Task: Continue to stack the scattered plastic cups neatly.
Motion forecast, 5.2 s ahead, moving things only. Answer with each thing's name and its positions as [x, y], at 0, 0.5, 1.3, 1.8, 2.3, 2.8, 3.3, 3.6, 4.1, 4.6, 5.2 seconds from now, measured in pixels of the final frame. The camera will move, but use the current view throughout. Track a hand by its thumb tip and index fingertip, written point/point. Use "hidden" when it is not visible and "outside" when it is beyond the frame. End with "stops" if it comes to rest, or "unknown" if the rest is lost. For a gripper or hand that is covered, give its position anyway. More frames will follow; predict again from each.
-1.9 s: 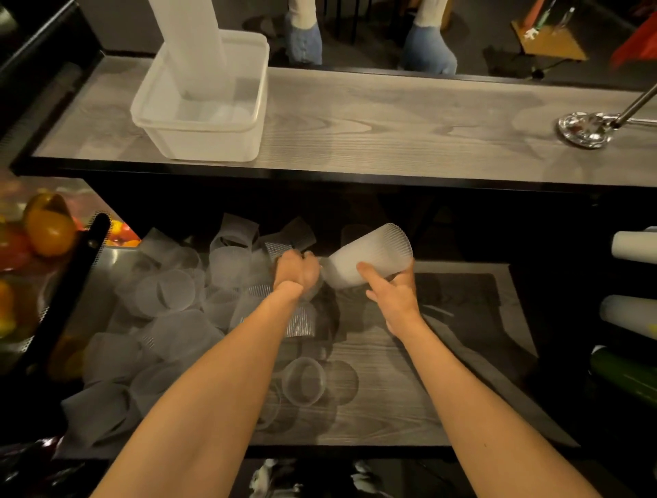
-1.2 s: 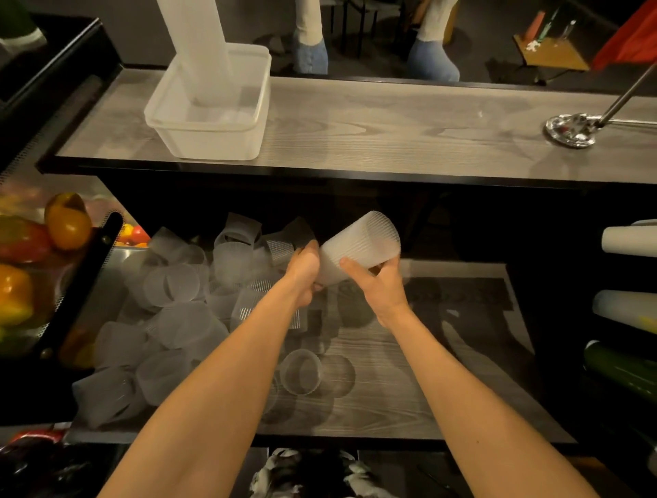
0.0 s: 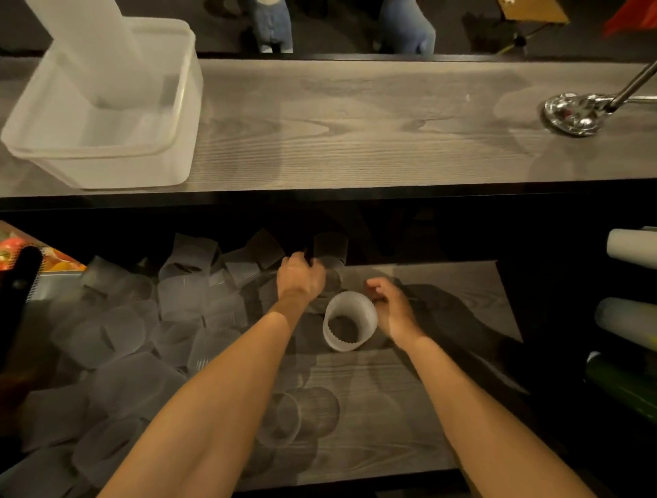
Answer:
translucent ribbed plastic cup: [330, 279] [332, 270] [330, 269] [332, 277] [324, 291] [327, 270] [344, 266] [348, 290] [357, 308] hidden hidden
left hand: [315, 259]/[301, 254] [315, 254]/[305, 257] [313, 255]/[314, 259] [311, 271]/[315, 268] [302, 289]/[305, 278] [309, 263]/[311, 250] [315, 246]/[324, 233] [320, 269]/[329, 255] [334, 286]/[345, 275] [283, 297]/[284, 290] [182, 361]/[164, 379]
right hand: [370, 301]/[368, 295] [347, 258]/[346, 263] [351, 264]/[346, 260] [350, 276]/[352, 268] [349, 295]/[347, 289] [354, 261]/[347, 262] [364, 250]/[361, 250] [365, 276]/[363, 278] [375, 300]/[378, 302] [345, 290]/[345, 295] [217, 341]/[221, 316]

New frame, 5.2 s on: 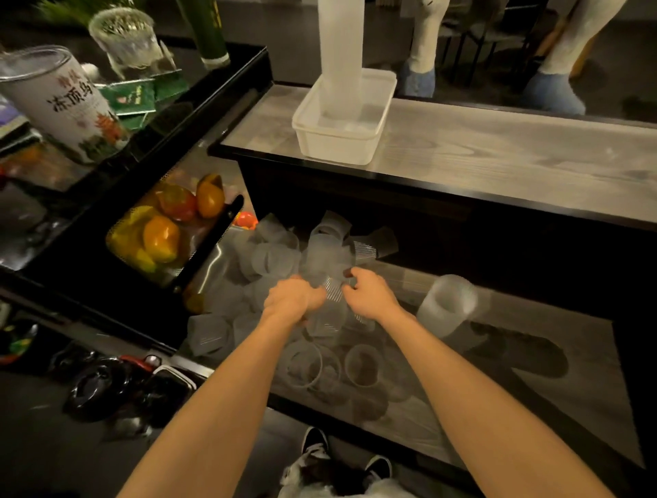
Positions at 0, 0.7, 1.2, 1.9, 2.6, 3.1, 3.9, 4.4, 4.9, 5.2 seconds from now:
translucent ribbed plastic cup: [333, 291] [340, 275] [357, 264] [430, 244] [458, 285] hidden hidden hidden hidden hidden
translucent ribbed plastic cup: hidden hidden hidden hidden hidden hidden [362, 271] [363, 254] [367, 253] [366, 265]
translucent ribbed plastic cup: hidden hidden hidden hidden hidden hidden [317, 253] [316, 252] [328, 247] [330, 236]
left hand: [319, 285]/[303, 294] [317, 259]/[315, 267] [344, 251]/[349, 260] [423, 255]/[433, 246] [453, 301]/[448, 262] [406, 273]/[409, 264] [354, 256]/[356, 253] [333, 247]/[303, 244] [336, 241]/[318, 223] [327, 231]/[315, 235]
right hand: [342, 282]/[345, 270] [368, 267]/[370, 269] [372, 272]/[372, 275] [458, 237]/[446, 256] [487, 284]/[481, 298] [448, 254]/[447, 257] [365, 260]/[377, 262] [369, 253]/[374, 259] [374, 246]/[378, 252] [368, 255]/[375, 250]

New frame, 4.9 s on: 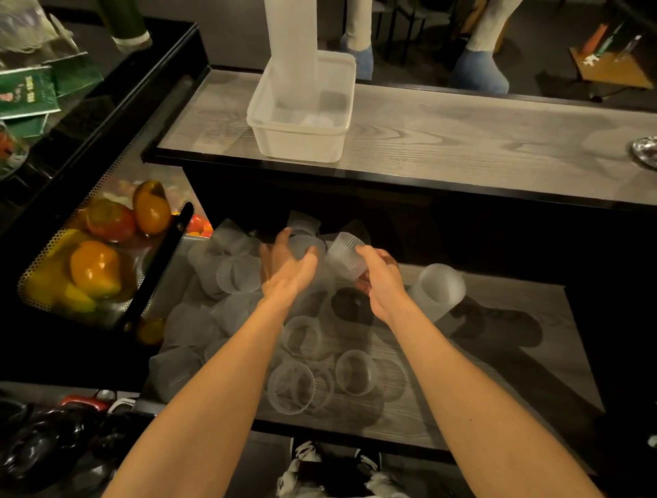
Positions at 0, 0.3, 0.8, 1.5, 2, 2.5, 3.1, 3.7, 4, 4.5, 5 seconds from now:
translucent ribbed plastic cup: [347, 256] [348, 270] [349, 280] [353, 275] [347, 310] [361, 355] [368, 355] [314, 348] [294, 376] [296, 369] [322, 367]
translucent ribbed plastic cup: [304, 254] [306, 243] [333, 257] [351, 269] hidden hidden hidden hidden hidden hidden hidden
left hand: [312, 247]/[288, 228] [302, 238]/[288, 242] [333, 258]/[323, 235] [337, 249]/[347, 254] [330, 307]/[334, 292] [342, 346]/[352, 332] [348, 355]/[348, 341] [286, 318]/[295, 329] [268, 347]/[277, 363] [272, 352]/[277, 336] [302, 358]/[308, 358]
right hand: [354, 248]/[358, 253] [351, 259]/[355, 252] [342, 274]/[347, 259] [347, 275]/[362, 249] [341, 332]/[348, 295] [378, 353]/[366, 344] [383, 361]/[375, 345] [331, 321]/[330, 336] [309, 350]/[313, 362] [305, 361]/[300, 348] [335, 361]/[336, 360]

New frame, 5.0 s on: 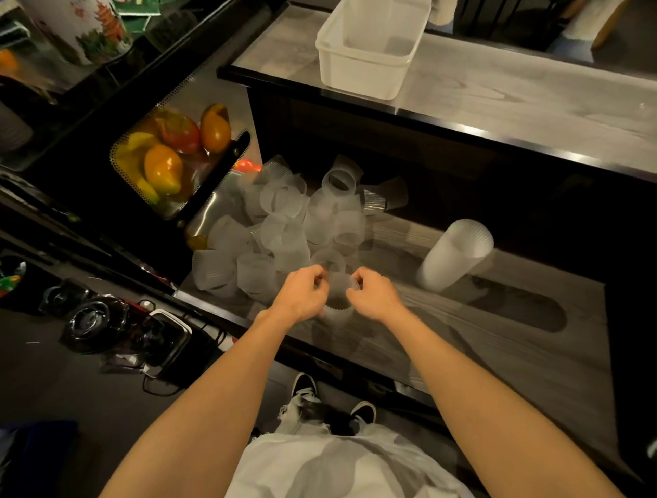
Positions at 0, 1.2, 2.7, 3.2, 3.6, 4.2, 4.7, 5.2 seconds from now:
translucent ribbed plastic cup: [338, 294] [341, 272] [377, 226] [377, 219] [378, 220] [465, 193] [489, 215] [481, 225]
left hand: [321, 280]/[327, 283] [326, 264]/[325, 268] [355, 222]/[351, 202] [364, 192]/[360, 203] [350, 206]/[358, 212] [465, 166]/[458, 193] [491, 175]/[464, 224] [479, 203]/[456, 236]
right hand: [351, 291]/[352, 291] [354, 273]/[349, 276] [391, 222]/[388, 222] [398, 209]/[385, 202] [394, 206]/[382, 196] [496, 175]/[480, 183] [518, 201]/[501, 213] [504, 216]/[486, 226]

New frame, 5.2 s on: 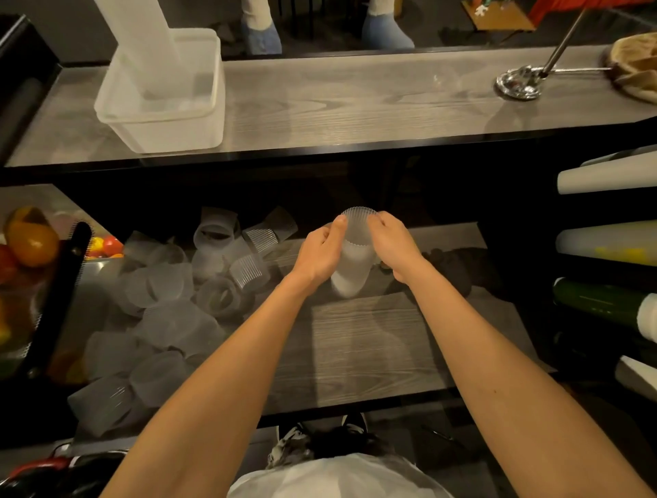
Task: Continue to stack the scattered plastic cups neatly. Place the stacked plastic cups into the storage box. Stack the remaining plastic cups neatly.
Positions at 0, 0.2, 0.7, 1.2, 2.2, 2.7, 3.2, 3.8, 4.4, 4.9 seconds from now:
stack of ribbed plastic cups: [354, 257] [349, 255] [313, 252] [239, 166] [162, 22] [178, 24] [185, 28] stops
left hand: [346, 214]/[342, 250] [339, 211]/[339, 228] [273, 218]/[311, 232] [228, 162]/[228, 148] outside outside [142, 21]/[128, 19] [113, 203]/[118, 204] [129, 299]/[110, 303] [121, 301]/[126, 301]
right hand: [372, 214]/[364, 227] [353, 214]/[354, 220] [310, 273]/[319, 226] [223, 164]/[244, 129] [159, 29]/outside [168, 24]/outside [192, 46]/[206, 24] [162, 228]/[153, 223] [158, 321]/[187, 295] [176, 301]/[188, 296]

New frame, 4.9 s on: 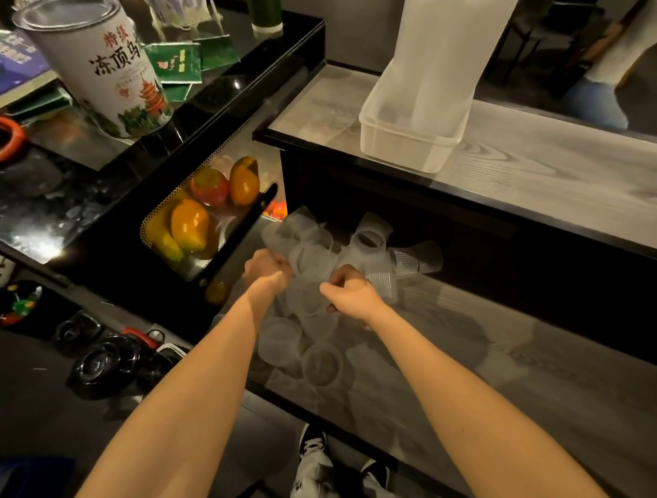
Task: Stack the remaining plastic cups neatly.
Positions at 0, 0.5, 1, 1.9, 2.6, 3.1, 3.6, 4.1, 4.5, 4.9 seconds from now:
translucent ribbed plastic cup: [308, 296] [313, 291] [337, 273] [344, 265] [319, 301] [319, 309] [332, 307] [333, 307] [334, 321] [338, 322]
translucent ribbed plastic cup: [267, 267] [273, 264] [293, 254] [331, 270] hidden hidden hidden hidden hidden hidden
left hand: [282, 262]/[283, 263] [285, 261]/[285, 259] [278, 253]/[282, 250] [339, 239]/[348, 252] [298, 249]/[298, 277] [321, 272]/[310, 290] [329, 283]/[325, 295] [328, 289]/[316, 299] [325, 301]/[321, 302] [332, 301]/[326, 301]
right hand: [323, 286]/[331, 286] [328, 280]/[331, 281] [359, 262]/[346, 260] [356, 263]/[356, 247] [340, 292]/[334, 300] [338, 298]/[332, 299] [345, 303]/[344, 294] [347, 311]/[346, 315] [348, 316]/[351, 296] [346, 323]/[356, 304]

